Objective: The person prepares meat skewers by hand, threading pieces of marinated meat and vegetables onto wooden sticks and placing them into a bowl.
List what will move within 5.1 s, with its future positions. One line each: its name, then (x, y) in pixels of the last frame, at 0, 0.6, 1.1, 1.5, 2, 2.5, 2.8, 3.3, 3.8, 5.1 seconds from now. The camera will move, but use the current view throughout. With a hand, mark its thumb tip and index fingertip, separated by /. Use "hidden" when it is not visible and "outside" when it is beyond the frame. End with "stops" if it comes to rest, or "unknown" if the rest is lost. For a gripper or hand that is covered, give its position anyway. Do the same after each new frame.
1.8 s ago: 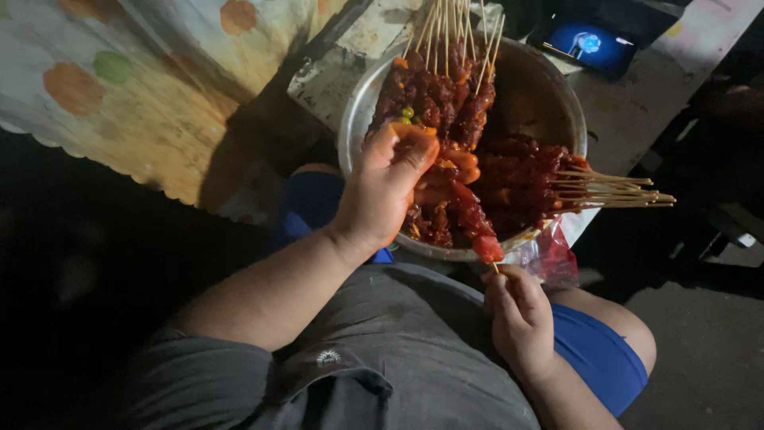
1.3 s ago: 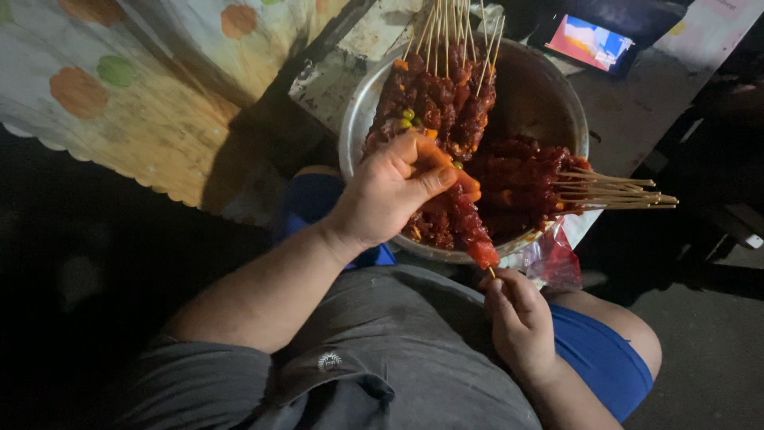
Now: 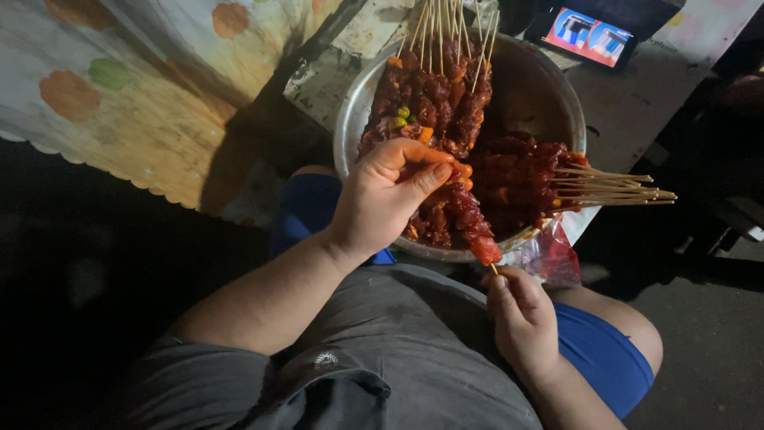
red marinated meat skewer: (470, 220) (471, 219) (474, 216) (472, 214) (515, 183) (567, 131) (545, 143) hidden hidden hidden
dark marinated meat skewer: hidden hidden hidden hidden hidden hidden hidden hidden (489, 99) (510, 148)
left hand: (442, 170)/(449, 163) (441, 164)/(456, 165) (464, 191)/(475, 180) (479, 212)/(483, 201) (458, 210)/(458, 168) (412, 182)/(414, 155) (417, 180)/(421, 157) (471, 135)/(455, 131) (485, 131)/(471, 130) (462, 84)/(447, 77)
right hand: (496, 281)/(487, 282) (498, 280)/(489, 283) (501, 277)/(491, 278) (497, 276)/(487, 276) (552, 265)/(553, 250) (651, 135)/(662, 126) (651, 134)/(640, 121) (640, 321)/(647, 316) (635, 312)/(639, 305) (633, 313)/(638, 305)

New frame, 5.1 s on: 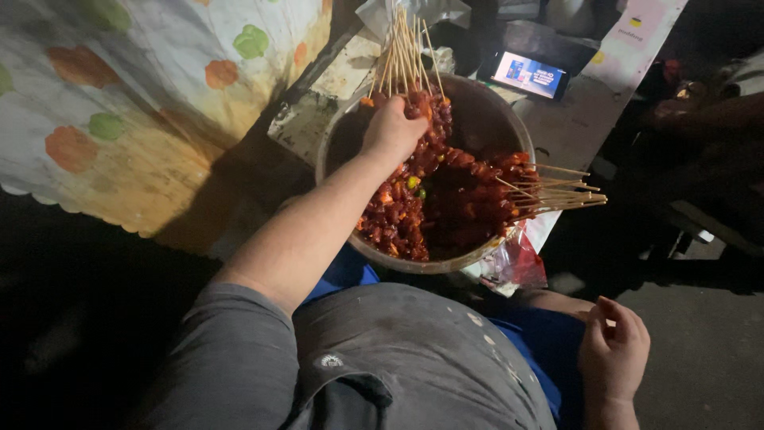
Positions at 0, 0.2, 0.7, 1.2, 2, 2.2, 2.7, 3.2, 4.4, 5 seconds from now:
meat skewer with orange piece: hidden hidden (422, 124) (451, 229) (453, 191) (439, 192) (445, 201) (438, 207) (444, 220) (445, 217)
left hand: (426, 119)/(413, 114) (431, 124)/(425, 108) (436, 95)/(432, 81) (444, 246)/(462, 232) (432, 169)/(419, 151) (450, 200)/(440, 214) (456, 222)/(457, 223) (450, 229)/(452, 227) (443, 197)/(458, 210) (448, 211)/(464, 223)
right hand: (597, 309)/(600, 301) (598, 309)/(598, 303) (612, 312)/(619, 305) (489, 273)/(490, 238) (475, 270)/(464, 270) (458, 271)/(446, 271) (453, 280)/(444, 282) (448, 276)/(446, 273) (455, 289)/(453, 283) (455, 292)/(453, 284)

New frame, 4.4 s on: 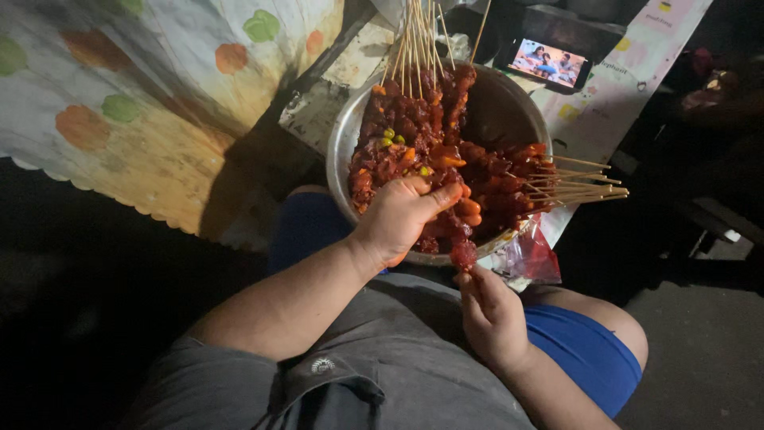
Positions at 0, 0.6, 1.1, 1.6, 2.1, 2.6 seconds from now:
left hand: (454, 185)/(470, 199) (459, 200)/(475, 213) (439, 169)/(460, 168) (461, 196)/(473, 192) (464, 204)/(472, 205) (467, 194)/(475, 194)

